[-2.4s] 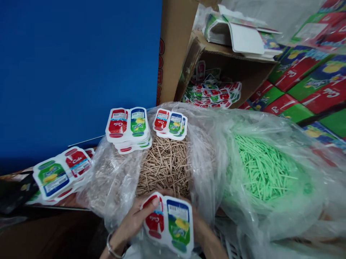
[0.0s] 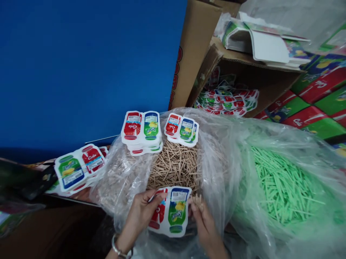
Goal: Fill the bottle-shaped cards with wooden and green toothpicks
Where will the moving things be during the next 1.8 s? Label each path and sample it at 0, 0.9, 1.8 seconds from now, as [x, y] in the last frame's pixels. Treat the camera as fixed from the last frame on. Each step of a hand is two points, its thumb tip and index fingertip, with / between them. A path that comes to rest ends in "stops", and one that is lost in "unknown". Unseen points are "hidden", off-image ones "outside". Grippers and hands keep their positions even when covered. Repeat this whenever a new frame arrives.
red and green bottle-shaped card pouch: [169, 212] [172, 236] [164, 207]
bunch of wooden toothpicks: [196, 201] [184, 195] hidden
left hand: [169, 195]/[166, 201] [178, 212]/[178, 222] [166, 196]/[167, 209]
right hand: [193, 204]/[186, 201] [178, 199]/[167, 195] [176, 210]/[167, 190]

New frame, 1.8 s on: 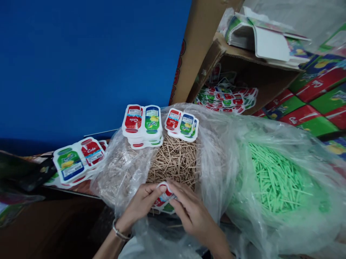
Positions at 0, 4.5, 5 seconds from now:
red and green bottle-shaped card pouch: [165, 198] hidden [291, 174]
right hand: [176, 200]/[168, 181] [290, 160]/[284, 168] unknown

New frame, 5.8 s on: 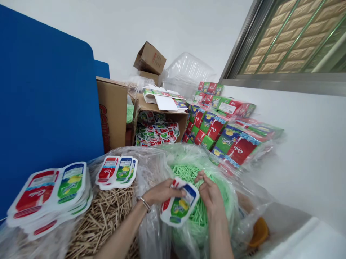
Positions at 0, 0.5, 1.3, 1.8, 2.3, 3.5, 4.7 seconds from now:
red and green bottle-shaped card pouch: [180, 203] [188, 229] [187, 220] [171, 211] outside outside outside
bunch of green toothpicks: hidden hidden [193, 186] [203, 193] [164, 237] [160, 229] outside
left hand: [187, 194]/[188, 196] [192, 221]/[186, 224] [191, 210]/[185, 214] [175, 197]/[175, 199] [106, 249]/[95, 246] [109, 252]/[102, 254] outside
right hand: [201, 174]/[202, 173] [201, 176]/[203, 173] [195, 186]/[195, 182] [199, 189]/[197, 187] [159, 236]/[151, 231] [156, 226]/[149, 234] outside

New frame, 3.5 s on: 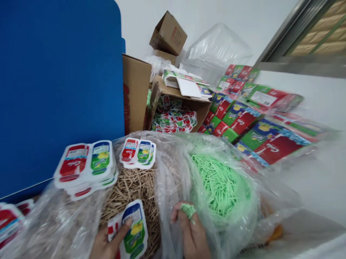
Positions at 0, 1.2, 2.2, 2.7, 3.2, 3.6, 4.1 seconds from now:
red and green bottle-shaped card pouch: [128, 231] [127, 247] [143, 241] [145, 241] [145, 244] [143, 250] [136, 254]
bunch of green toothpicks: [188, 212] [165, 239] [162, 214] [163, 212] [163, 215] [153, 216] [153, 226]
left hand: [137, 220]/[130, 220] [131, 233]/[126, 249] [139, 244]/[137, 252] [140, 242]/[140, 249] [136, 243]/[146, 239] [134, 250]/[151, 234] [142, 248]/[146, 233]
right hand: [185, 208]/[176, 214] [160, 238]/[152, 240] [159, 211]/[154, 210] [156, 211]/[152, 213] [157, 216]/[151, 215] [147, 214]/[144, 216] [146, 225]/[140, 230]

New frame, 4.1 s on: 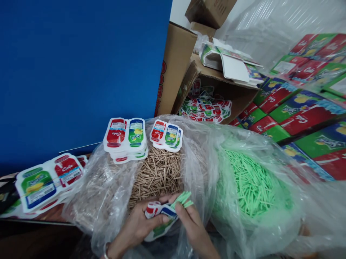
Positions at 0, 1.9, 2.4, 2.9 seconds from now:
red and green bottle-shaped card pouch: [161, 218] [128, 133] [125, 133] [125, 133]
left hand: [169, 216]/[171, 205] [110, 123]/[108, 108] [169, 124]/[167, 120] [166, 122]/[162, 119]
right hand: [176, 199]/[168, 201] [141, 129]/[145, 119] [183, 139]/[180, 136] [185, 138]/[179, 135]

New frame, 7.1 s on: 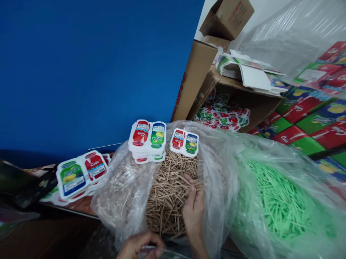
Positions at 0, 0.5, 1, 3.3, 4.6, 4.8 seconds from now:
red and green bottle-shaped card pouch: hidden outside [188, 258] [170, 223] [132, 222] [115, 221]
bunch of wooden toothpicks: [194, 185] [179, 210] [184, 204] hidden [187, 221] [185, 228]
right hand: [192, 187]/[187, 182] [180, 205]/[173, 206] [184, 199]/[180, 198] [179, 207]/[174, 207] [184, 220]/[183, 221] [178, 227]/[177, 228]

